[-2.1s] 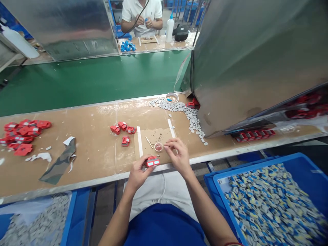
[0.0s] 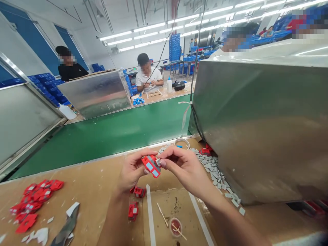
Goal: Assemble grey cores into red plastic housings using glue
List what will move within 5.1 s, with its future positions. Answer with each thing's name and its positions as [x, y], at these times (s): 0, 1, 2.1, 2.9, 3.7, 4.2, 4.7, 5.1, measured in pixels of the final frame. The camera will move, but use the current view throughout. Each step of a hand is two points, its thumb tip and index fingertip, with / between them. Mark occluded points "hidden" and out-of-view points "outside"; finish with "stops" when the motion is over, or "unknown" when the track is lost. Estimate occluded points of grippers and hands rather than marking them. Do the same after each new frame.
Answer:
red plastic housing: [151, 165] [147, 161] [150, 159] [155, 163] [148, 164] outside [310, 208] [303, 213]
left hand: [152, 169]/[156, 154] [146, 161]/[151, 148] [145, 168]/[147, 153] [146, 168]/[150, 166] [146, 170]/[150, 156] unknown
right hand: [159, 160]/[158, 162] [156, 160]/[151, 161] [147, 168]/[147, 155] [153, 165]/[152, 160] [154, 164]/[154, 168] outside [305, 206]/[305, 204] [315, 239]/[317, 238]

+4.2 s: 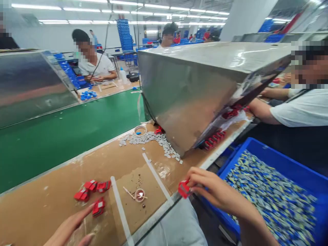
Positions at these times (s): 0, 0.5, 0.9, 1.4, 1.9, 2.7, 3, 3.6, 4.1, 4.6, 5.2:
red plastic housing: [183, 189] [209, 147] [207, 149] stops
red plastic housing: [98, 206] [98, 206] [102, 205] [105, 215] [107, 220] [126, 218] [128, 220] [128, 220] [125, 219] [125, 220] [122, 240]
wooden glue stick: [142, 197] [142, 197] [142, 197] [142, 197] [141, 198] [141, 201] [133, 212] [133, 210] [144, 195] stops
small grey core: hidden hidden hidden hidden hidden hidden hidden hidden hidden [165, 150] [159, 167]
right hand: [190, 185]/[192, 190] [207, 147]/[207, 146] [208, 161]/[210, 160] [158, 195]/[154, 188] [142, 199]/[138, 201] [143, 199]/[144, 200] [132, 212]/[133, 215] [131, 215]/[132, 218] [143, 199]/[141, 195] [168, 156]/[168, 156] [159, 168]/[158, 170]

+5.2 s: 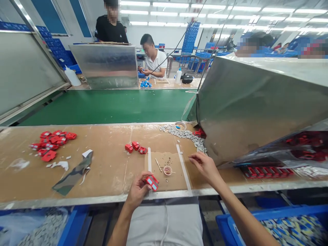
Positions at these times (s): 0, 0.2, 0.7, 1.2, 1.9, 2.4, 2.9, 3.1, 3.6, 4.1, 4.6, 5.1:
red plastic housing: [152, 182] [155, 182] [159, 190] [158, 188] [162, 201] [167, 198] [172, 186] [174, 188] [171, 184] [171, 188] [255, 186] [258, 172]
red plastic housing: [142, 150] [142, 150] [142, 150] [142, 150] [142, 150] [142, 150] [142, 150] [142, 150] [142, 150] [142, 150] [144, 149] [128, 159]
small grey core: [190, 158] [172, 178] [163, 186] [162, 185] hidden hidden hidden hidden hidden hidden hidden hidden
left hand: [151, 185]/[152, 176] [154, 188]/[156, 173] [159, 192]/[161, 178] [157, 190]/[159, 178] [158, 203]/[165, 189] [157, 197]/[159, 189] [158, 188]/[162, 186] [159, 190]/[162, 189] [160, 191]/[163, 175] [164, 193]/[169, 183] [144, 149]/[145, 146] [132, 161]/[127, 155]
right hand: [190, 158]/[189, 160] [172, 179]/[171, 179] [163, 186]/[164, 189] [166, 188]/[160, 190] [162, 199]/[166, 204] [164, 202]/[162, 185] [164, 191]/[165, 178] [165, 194]/[164, 181] [169, 191]/[171, 179] [173, 187]/[173, 193] [253, 189]/[250, 189] [253, 173]/[252, 172]

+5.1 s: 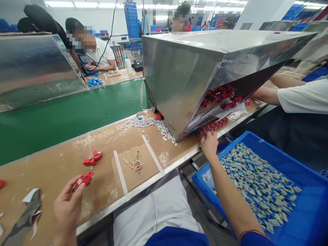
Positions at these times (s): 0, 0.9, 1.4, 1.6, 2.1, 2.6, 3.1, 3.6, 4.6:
red plastic housing: [85, 180] [114, 188] [115, 185] [121, 184] [125, 183] [125, 185] [123, 185] [114, 186] [117, 185]
wooden glue stick: [139, 165] [140, 166] [138, 161] [141, 163] [131, 175] [131, 176] [138, 165] stops
small grey core: hidden hidden hidden hidden hidden hidden hidden [162, 135] [158, 150]
left hand: [84, 182]/[81, 177] [118, 186]/[117, 179] [119, 186]/[118, 180] [126, 184]/[123, 180] [129, 183]/[127, 179] [128, 184]/[127, 180] [127, 185]/[125, 181] [119, 187]/[116, 181] [120, 188]/[118, 176]
right hand: [202, 135]/[202, 134] [139, 168]/[137, 167] [139, 161]/[138, 162] [143, 160]/[143, 162] [132, 174]/[132, 177] [130, 176]/[131, 178] [139, 164]/[139, 167] [163, 137]/[162, 134] [159, 150]/[159, 151]

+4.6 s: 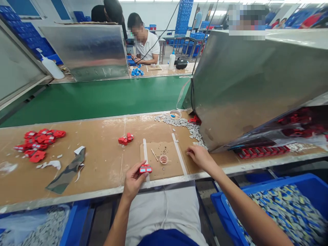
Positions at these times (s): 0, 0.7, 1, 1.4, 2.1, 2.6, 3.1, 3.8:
red plastic housing: [146, 169] [149, 175] [148, 179] [149, 180] [150, 177] [151, 183] [155, 179] [162, 180]
small grey core: [187, 152] [181, 164] [157, 177] [153, 176] hidden hidden hidden hidden
left hand: [147, 173]/[146, 162] [150, 179]/[150, 168] [150, 183]/[151, 170] [150, 183]/[152, 171] [150, 180]/[154, 172] [153, 187]/[155, 180] [153, 184]/[153, 176] [155, 185]/[155, 187]
right hand: [188, 152]/[187, 153] [181, 163]/[180, 164] [157, 177]/[156, 179] [154, 175]/[154, 178] [156, 176]/[156, 181] [154, 183]/[158, 187] [158, 183]/[156, 176] [161, 187]/[160, 175]

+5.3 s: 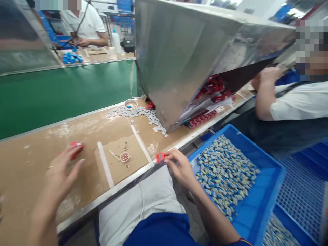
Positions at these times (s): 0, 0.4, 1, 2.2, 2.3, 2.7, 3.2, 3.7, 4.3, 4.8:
red plastic housing: [161, 158] [194, 131] [192, 126] stops
red plastic housing: hidden [66, 163] [76, 185] [105, 182] [107, 181] [111, 180] stops
wooden glue stick: [127, 157] [127, 157] [127, 157] [127, 156] [127, 156] [122, 167] [117, 174] [116, 173] [124, 159] [124, 160]
left hand: [86, 160]/[82, 150] [70, 158]/[63, 162] [84, 183]/[77, 177] [109, 186]/[106, 179] [111, 185]/[108, 179] [115, 183]/[113, 177] stops
right hand: [166, 160]/[167, 162] [193, 131]/[193, 133] [196, 129]/[197, 129] [127, 156]/[126, 157] [129, 154]/[129, 157] [121, 167]/[123, 170] [113, 174]/[116, 177] [112, 176]/[115, 179] [125, 157]/[126, 161] [129, 127]/[130, 124]

